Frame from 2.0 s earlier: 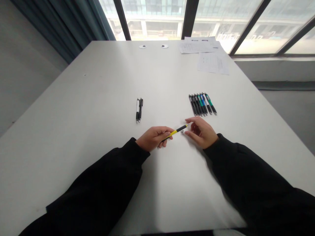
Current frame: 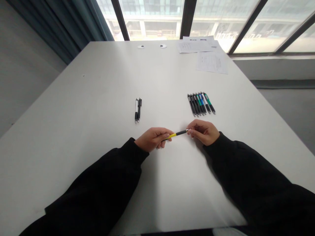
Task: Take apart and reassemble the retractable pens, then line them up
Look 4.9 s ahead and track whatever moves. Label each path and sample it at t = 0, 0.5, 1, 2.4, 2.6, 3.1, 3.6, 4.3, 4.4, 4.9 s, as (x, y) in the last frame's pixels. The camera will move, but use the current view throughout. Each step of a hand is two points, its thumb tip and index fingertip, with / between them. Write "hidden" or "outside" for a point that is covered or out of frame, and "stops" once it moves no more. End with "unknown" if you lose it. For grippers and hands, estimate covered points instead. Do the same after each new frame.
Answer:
yellow retractable pen: (175, 134) (176, 135) (175, 135) (163, 135) (163, 134) (161, 126) (163, 126) (189, 104) stops
yellow pen's silver tip cone: (188, 130) (189, 131) hidden (167, 155) (168, 154) (170, 142) (171, 141) hidden hidden hidden
left hand: (171, 135)/(174, 136) (172, 136)/(175, 136) (172, 135)/(175, 136) (166, 124)/(168, 112) (166, 124)/(167, 112) (162, 117)/(158, 108) (164, 119)/(158, 109) (144, 117)/(140, 115) stops
right hand: (188, 131)/(188, 131) (188, 128)/(188, 135) (187, 129)/(188, 134) (169, 150)/(166, 147) (169, 149)/(166, 147) (168, 147)/(176, 154) (171, 144)/(176, 147) (192, 118)/(198, 122) stops

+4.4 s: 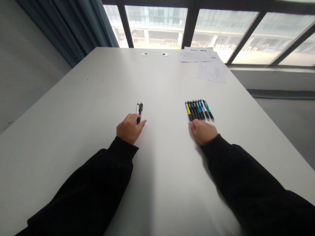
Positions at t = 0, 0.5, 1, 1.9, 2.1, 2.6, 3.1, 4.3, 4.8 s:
black retractable pen: (140, 113) (140, 113) (147, 115) (170, 135) (171, 131) (173, 130) (173, 131) (172, 134) (172, 135)
left hand: (144, 121)/(140, 118) (143, 121)/(139, 118) (143, 121)/(142, 119) (156, 130)/(151, 130) (154, 131)/(153, 128) (154, 132)/(155, 129) (154, 132)/(154, 132) (152, 131)/(150, 142) (152, 131)/(149, 145)
right hand: (191, 123)/(196, 127) (190, 122)/(196, 127) (190, 124)/(195, 130) (189, 143)/(187, 138) (191, 136)/(190, 133) (193, 133)/(192, 130) (194, 132)/(192, 132) (194, 132)/(194, 143) (193, 132)/(193, 145)

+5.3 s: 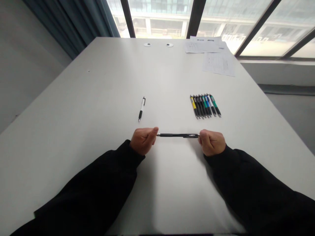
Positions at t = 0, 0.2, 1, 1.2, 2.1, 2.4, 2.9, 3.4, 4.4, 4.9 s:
black retractable pen: (178, 135) (178, 136) (164, 137) (179, 142) (177, 140) (178, 140) (178, 140) (174, 141) (142, 144) (141, 142)
black pen's silver tip cone: (158, 135) (159, 135) (169, 117) (186, 138) (183, 139) (184, 139) (184, 139) (184, 140) (179, 141) (184, 134)
left hand: (157, 129)/(151, 145) (157, 130)/(152, 145) (170, 130)/(176, 130) (180, 145)/(184, 142) (176, 142)/(173, 142) (175, 142)/(173, 142) (178, 143)/(174, 140) (179, 145)/(167, 143) (177, 144)/(173, 144) (171, 142)/(167, 145)
right hand: (201, 130)/(201, 145) (201, 131)/(201, 145) (184, 147)/(185, 146) (189, 139)/(186, 146) (181, 143)/(181, 137) (183, 142)/(182, 143) (183, 142)/(180, 140) (183, 144)/(181, 140) (184, 145)/(179, 141) (193, 131)/(192, 131)

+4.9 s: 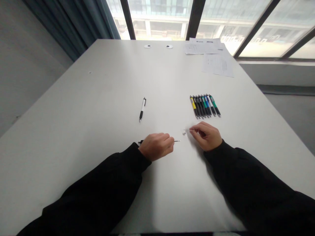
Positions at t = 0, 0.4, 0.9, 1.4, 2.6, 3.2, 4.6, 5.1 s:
black retractable pen: (141, 142) (141, 142) (141, 142) (144, 134) (162, 132) (193, 153) (179, 147) (182, 147)
thin ink refill: (177, 141) (177, 141) (178, 142) (181, 137) (181, 135) (182, 136) (182, 136) (186, 130)
left hand: (172, 142)/(167, 145) (173, 142)/(168, 146) (173, 143)/(169, 146) (161, 134)/(158, 134) (158, 135)/(167, 128) (193, 158)/(193, 155) (174, 142)/(173, 139) (181, 149)/(180, 147)
right hand: (193, 131)/(192, 131) (190, 134)/(188, 133) (184, 146)/(180, 140) (196, 136)/(195, 136) (194, 136)/(193, 136) (194, 132)/(195, 133) (191, 138)/(190, 135) (194, 136)/(196, 137)

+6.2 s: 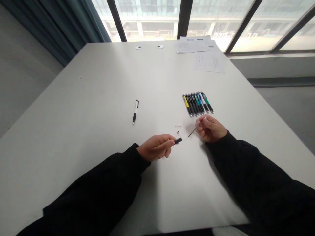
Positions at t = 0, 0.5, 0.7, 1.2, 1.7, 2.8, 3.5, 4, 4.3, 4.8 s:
black retractable pen: (175, 142) (173, 156) (173, 158) (173, 156) (175, 156) (172, 149) stops
thin ink refill: (193, 131) (193, 130) (193, 131) (188, 137) (185, 139) hidden hidden hidden hidden hidden
small metal spring: (178, 126) (178, 126) (178, 126) (178, 126) (178, 126) (184, 126) (186, 132) (185, 134) hidden hidden
left hand: (176, 141)/(177, 146) (178, 149)/(181, 151) (177, 152)/(180, 151) (179, 150)/(181, 150) (182, 151)/(181, 148) (178, 142)/(180, 141) (180, 146)/(180, 146) stops
right hand: (203, 120)/(199, 121) (201, 120)/(197, 119) (201, 121)/(197, 120) (192, 133)/(189, 133) (185, 137)/(186, 138) (185, 125)/(185, 127) (189, 130)/(187, 130) (187, 133)/(185, 134) (185, 136)/(179, 130) (182, 131)/(180, 130)

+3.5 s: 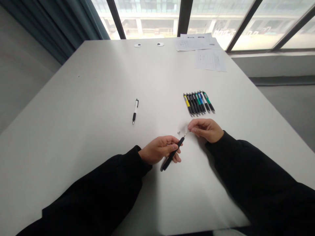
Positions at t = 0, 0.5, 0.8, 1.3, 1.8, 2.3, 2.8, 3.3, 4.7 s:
black retractable pen: (173, 153) (173, 154) (174, 153) (173, 152) (173, 153) (173, 154) (173, 154) (173, 154) (168, 142)
black pen's silver tip cone: (179, 133) (179, 133) (179, 133) (182, 129) (187, 131) (185, 135) (184, 137) (186, 139) hidden
left hand: (181, 147)/(181, 146) (182, 147)/(180, 147) (183, 147)/(180, 148) (181, 145)/(180, 146) (181, 147)/(180, 147) (182, 148)/(178, 150) (182, 148)/(178, 150) (183, 148)/(179, 152) (170, 138)/(174, 137)
right hand: (191, 130)/(188, 130) (189, 134)/(186, 134) (186, 136)/(180, 130) (183, 132)/(180, 130) (187, 134)/(185, 130) (185, 137)/(183, 134) (185, 139)/(184, 136) (186, 136)/(181, 134) (184, 142)/(185, 144)

